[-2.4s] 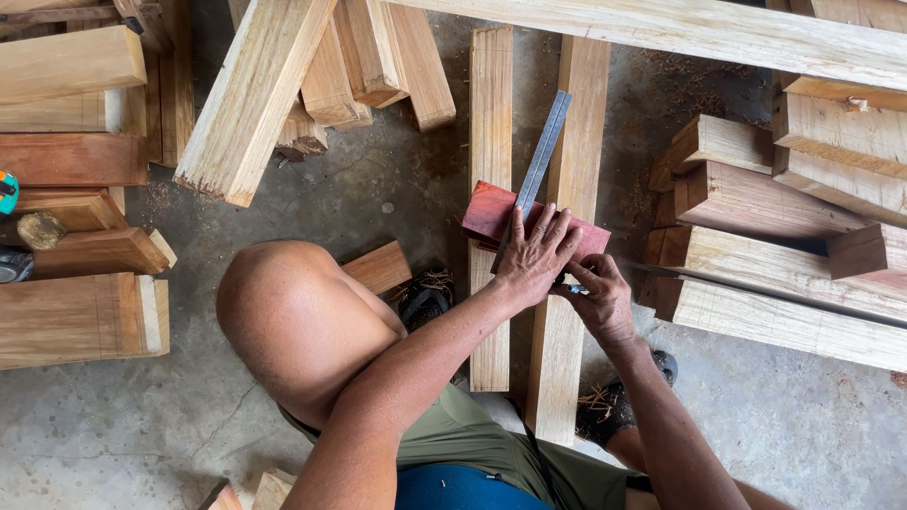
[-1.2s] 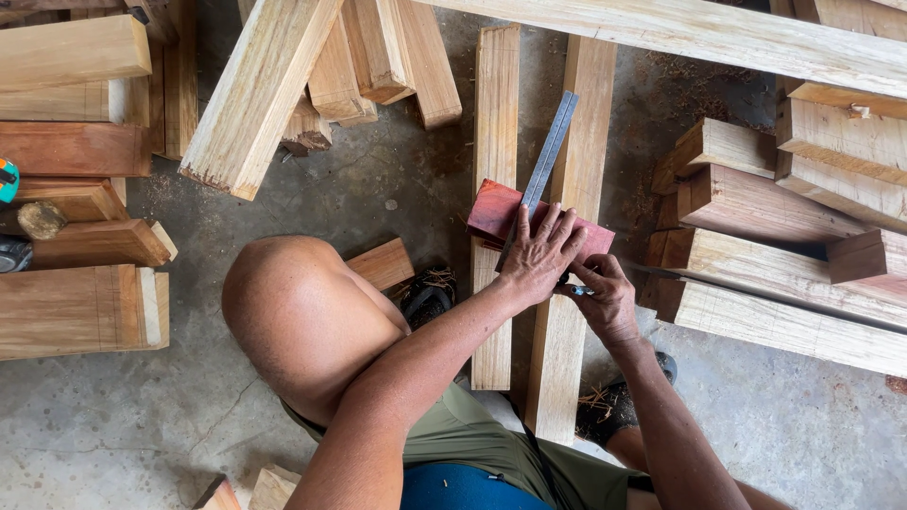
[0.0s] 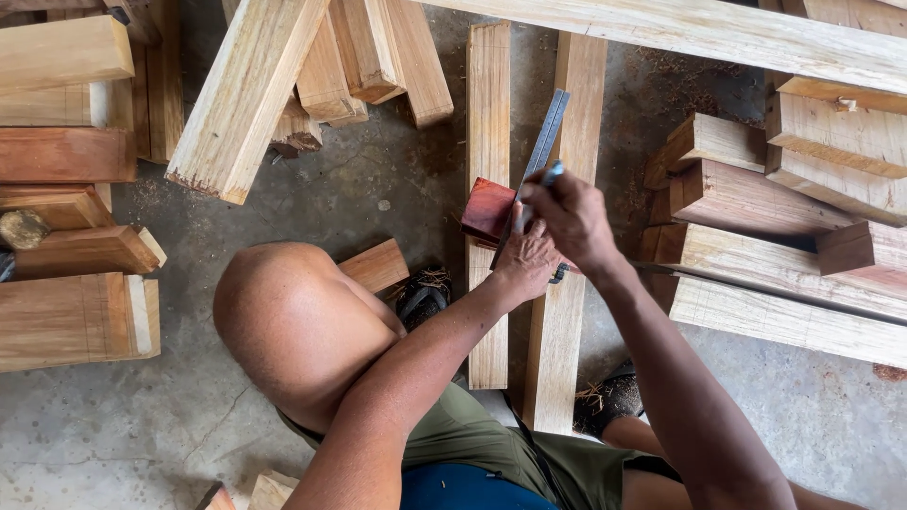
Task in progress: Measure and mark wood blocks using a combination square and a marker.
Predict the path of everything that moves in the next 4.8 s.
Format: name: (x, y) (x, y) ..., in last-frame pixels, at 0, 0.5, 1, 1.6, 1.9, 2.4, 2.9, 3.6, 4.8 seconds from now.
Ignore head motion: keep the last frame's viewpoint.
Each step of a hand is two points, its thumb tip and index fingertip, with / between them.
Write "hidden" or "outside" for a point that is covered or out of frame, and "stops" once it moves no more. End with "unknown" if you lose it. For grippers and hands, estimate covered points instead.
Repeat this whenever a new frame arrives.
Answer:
blue-gray marker: (546, 184) (497, 192) (514, 165) (514, 163) (584, 238) (562, 265) (560, 272) (561, 273) (508, 194)
left hand: (543, 273)/(558, 234) (549, 269)/(566, 230) (548, 274)/(576, 225) (549, 278)/(577, 220) (544, 267)/(578, 221) (548, 260)/(563, 207) (548, 260)/(562, 208) (550, 268)/(561, 209) (539, 266)/(559, 215)
right hand: (537, 181)/(529, 193) (489, 202)/(504, 196) (503, 174)/(519, 174) (509, 156)/(507, 149) (577, 245)/(569, 225) (548, 281)/(558, 244) (552, 276)/(555, 248) (552, 278)/(553, 249) (494, 202)/(505, 193)

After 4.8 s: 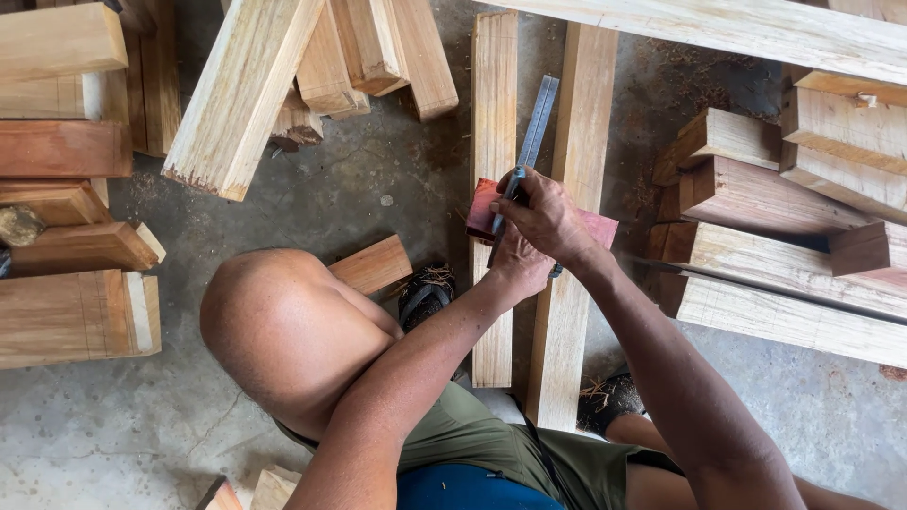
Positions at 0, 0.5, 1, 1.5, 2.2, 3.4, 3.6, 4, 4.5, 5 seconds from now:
combination square: (524, 170) (523, 167) (515, 196) (516, 178) (618, 186) (749, 291) (705, 256) (569, 227) (532, 223) (535, 218)
blue-gray marker: (509, 194) (502, 194) (501, 155) (501, 164) (610, 291) (761, 363) (704, 336) (587, 310) (545, 292) (543, 292)
reddish wood block: (541, 221) (542, 220) (536, 226) (538, 222) (566, 237) (582, 185) (510, 222) (499, 220) (536, 223) (534, 216)
left hand: (540, 266)/(561, 214) (544, 266)/(552, 225) (544, 272)/(570, 214) (544, 271)/(568, 218) (630, 208)/(615, 194) (583, 198)/(586, 153) (480, 227)/(478, 211) (470, 238)/(472, 250) (515, 260)/(534, 209) (528, 259)/(543, 240)
right hand: (494, 203)/(505, 193) (491, 205)/(506, 195) (490, 162)/(494, 154) (493, 177)/(502, 178) (619, 262)/(591, 253) (755, 324)/(754, 300) (699, 304)/(699, 285) (580, 284)/(574, 271) (532, 272)/(527, 260) (537, 272)/(533, 256)

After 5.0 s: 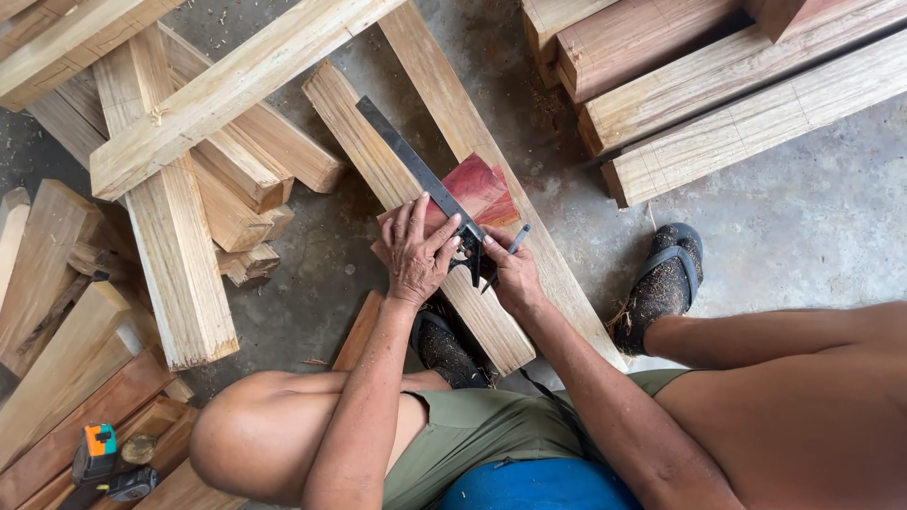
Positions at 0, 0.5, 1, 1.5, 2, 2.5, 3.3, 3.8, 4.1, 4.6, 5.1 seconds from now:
blue-gray marker: (510, 251) (509, 249) (505, 255) (505, 255) (507, 251) (508, 250) (507, 235) (495, 227) (500, 232) (473, 194) (480, 209)
right hand: (487, 240)/(481, 228) (491, 234)/(473, 223) (488, 240)/(474, 224) (487, 240)/(474, 224) (487, 238)/(473, 222) (489, 237)/(476, 222) (487, 232)/(486, 220) (473, 227)/(473, 216) (486, 240)/(483, 231) (452, 194)/(452, 183) (460, 210)/(458, 198)

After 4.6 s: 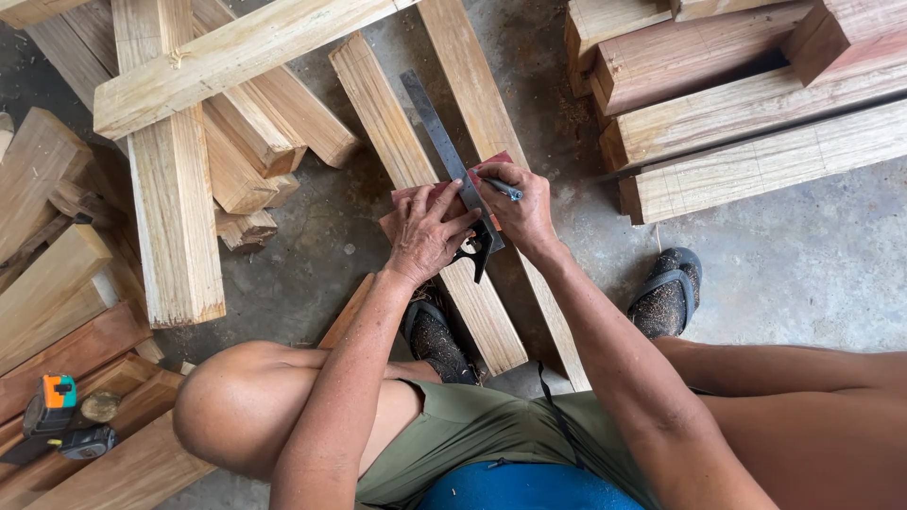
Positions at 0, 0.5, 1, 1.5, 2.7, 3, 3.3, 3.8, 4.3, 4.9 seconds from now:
combination square: (461, 181) (460, 178) (461, 181) (510, 167) (583, 129) (577, 126) (576, 128) (588, 128) (580, 133) (388, 197)
blue-gray marker: (500, 187) (505, 203) (534, 168) (574, 190) (636, 172) (633, 169) (633, 169) (643, 170) (635, 175) (468, 203)
reddish wood block: (455, 191) (456, 190) (457, 191) (460, 200) (451, 199) (466, 212) (489, 220) (469, 201) (485, 219) (465, 210)
left hand: (470, 235)/(478, 217) (471, 235)/(478, 216) (473, 232)/(480, 215) (464, 228)/(443, 168) (466, 221)/(422, 165) (473, 208)/(420, 171) (445, 225)/(483, 182) (487, 210)/(445, 156) (508, 215)/(513, 178) (391, 174)/(401, 173)
right hand: (479, 184)/(479, 172) (484, 201)/(483, 188) (518, 163)/(521, 185) (547, 198)/(541, 188) (605, 164)/(595, 144) (599, 162)/(590, 142) (599, 161)/(589, 141) (609, 160)/(600, 141) (600, 169)/(590, 148) (444, 239)/(443, 184)

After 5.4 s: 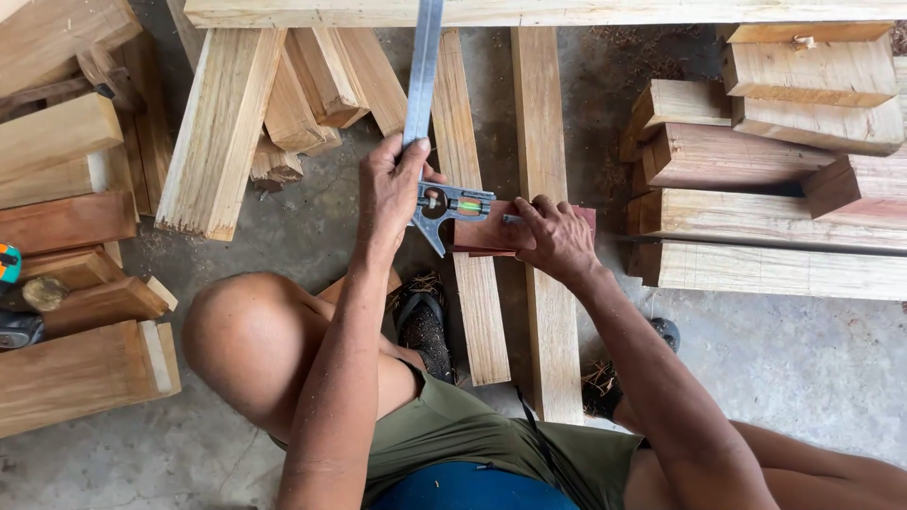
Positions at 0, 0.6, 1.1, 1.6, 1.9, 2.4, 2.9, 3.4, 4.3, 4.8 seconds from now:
combination square: (417, 149) (493, 194) (499, 204) (503, 193) (497, 191) stops
blue-gray marker: (514, 220) (532, 252) (558, 269) stops
left hand: (425, 141)/(434, 149) (496, 208)/(499, 214) (526, 259)/(550, 215) (530, 250)/(549, 212) (539, 254)/(561, 209) (549, 276)/(560, 214) (549, 266)/(560, 213) stops
right hand: (520, 257)/(518, 198) (532, 280)/(534, 242) (544, 285)/(545, 246) (549, 281)/(550, 248) (552, 280)/(547, 245) stops

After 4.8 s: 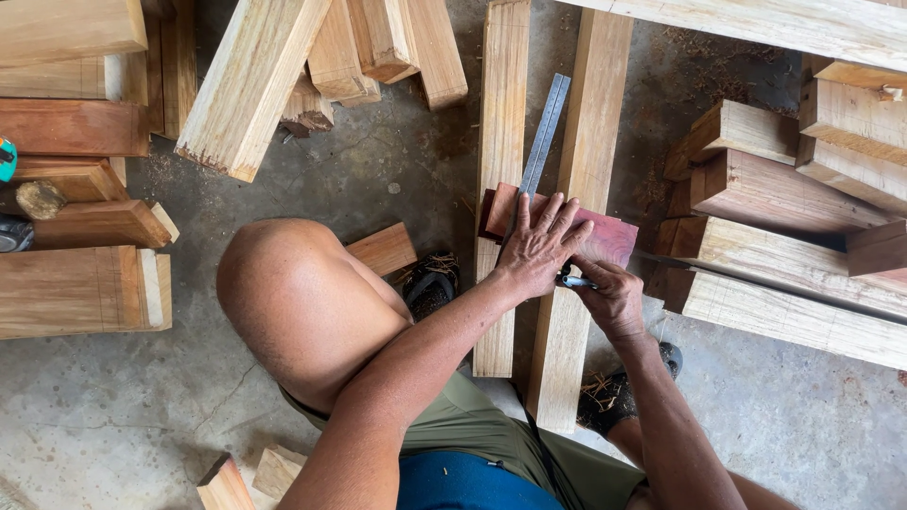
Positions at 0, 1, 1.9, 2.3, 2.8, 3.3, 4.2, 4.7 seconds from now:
combination square: (530, 181) (535, 182) (543, 186) (551, 165) (544, 182) (539, 187) (460, 136) (509, 158)
blue-gray marker: (575, 282) (530, 219) (516, 232) (542, 178) (512, 225) (612, 144) (768, 285) hidden
reddish wood block: (561, 227) (569, 226) (577, 230) (577, 227) (577, 228) (567, 230) (711, 252) outside
left hand: (567, 278)/(590, 222) (583, 258)/(588, 228) (594, 257)/(602, 219) (570, 273)/(591, 226) (590, 254)/(602, 219) (563, 278)/(595, 229) (492, 126)/(480, 121) unknown
right hand: (569, 285)/(573, 253) (516, 229)/(521, 216) (501, 238)/(503, 230) (526, 184)/(531, 177) (522, 215)/(509, 206) (584, 152)/(582, 147) (754, 324)/(793, 272) outside

